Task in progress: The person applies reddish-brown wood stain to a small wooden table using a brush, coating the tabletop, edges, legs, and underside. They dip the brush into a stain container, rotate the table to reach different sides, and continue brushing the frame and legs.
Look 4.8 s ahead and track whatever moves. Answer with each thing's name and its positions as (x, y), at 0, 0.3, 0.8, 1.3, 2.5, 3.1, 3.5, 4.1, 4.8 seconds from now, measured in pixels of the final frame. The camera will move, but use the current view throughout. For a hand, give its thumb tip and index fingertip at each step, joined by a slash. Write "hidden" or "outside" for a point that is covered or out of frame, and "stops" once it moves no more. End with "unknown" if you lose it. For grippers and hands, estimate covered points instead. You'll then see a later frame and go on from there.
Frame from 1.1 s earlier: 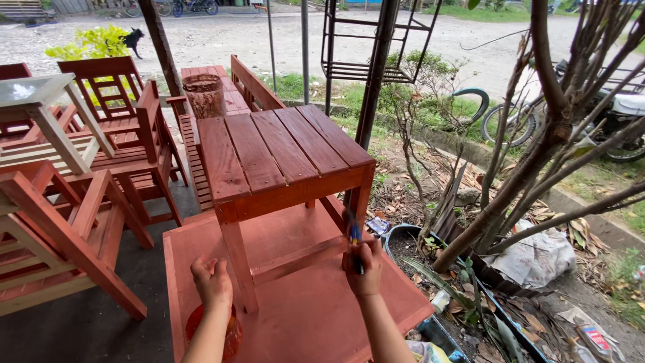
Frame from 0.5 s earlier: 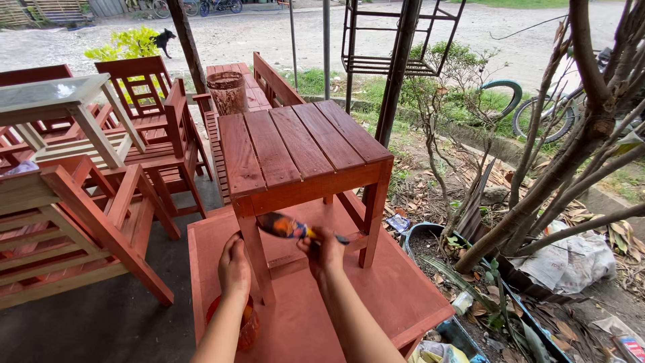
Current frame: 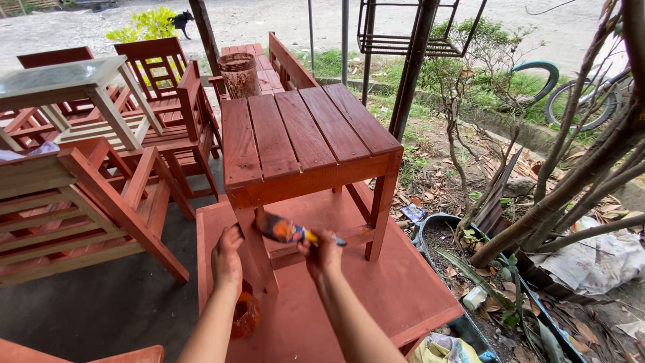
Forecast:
paintbrush with blue and black handle: (298, 234) (302, 244) (294, 238) (295, 238) (408, 194) (250, 245) (381, 174) (330, 208) (400, 242)
left hand: (224, 229)/(237, 224) (221, 233)/(231, 227) (226, 234)/(232, 230) (228, 231)/(237, 227) (216, 222)/(227, 215) (177, 238)/(186, 229) (210, 216)/(212, 218) (214, 220)/(218, 218) (220, 232)/(222, 228)
right hand: (317, 229)/(318, 230) (311, 235)/(317, 243) (297, 236)/(303, 242) (298, 236)/(305, 242) (411, 206)/(416, 210) (245, 261)/(257, 261) (392, 176)/(396, 179) (325, 223)/(329, 221) (415, 246)/(419, 253)

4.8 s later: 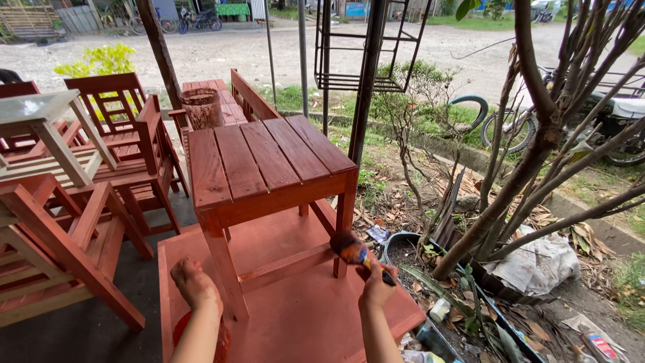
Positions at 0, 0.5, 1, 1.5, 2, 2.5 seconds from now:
paintbrush with blue and black handle: (362, 257) (335, 228) (330, 244) (334, 240) (269, 261) (345, 226)
left hand: (185, 261)/(187, 258) (189, 266)/(193, 262) (180, 260)/(184, 258) (190, 264)/(192, 261) (195, 254)/(200, 253) (201, 256)/(206, 254)
right hand: (376, 259)/(380, 265) (329, 247)/(333, 241) (323, 250)/(329, 247) (328, 254)/(331, 251) (272, 255)/(274, 257) (342, 227)/(348, 226)

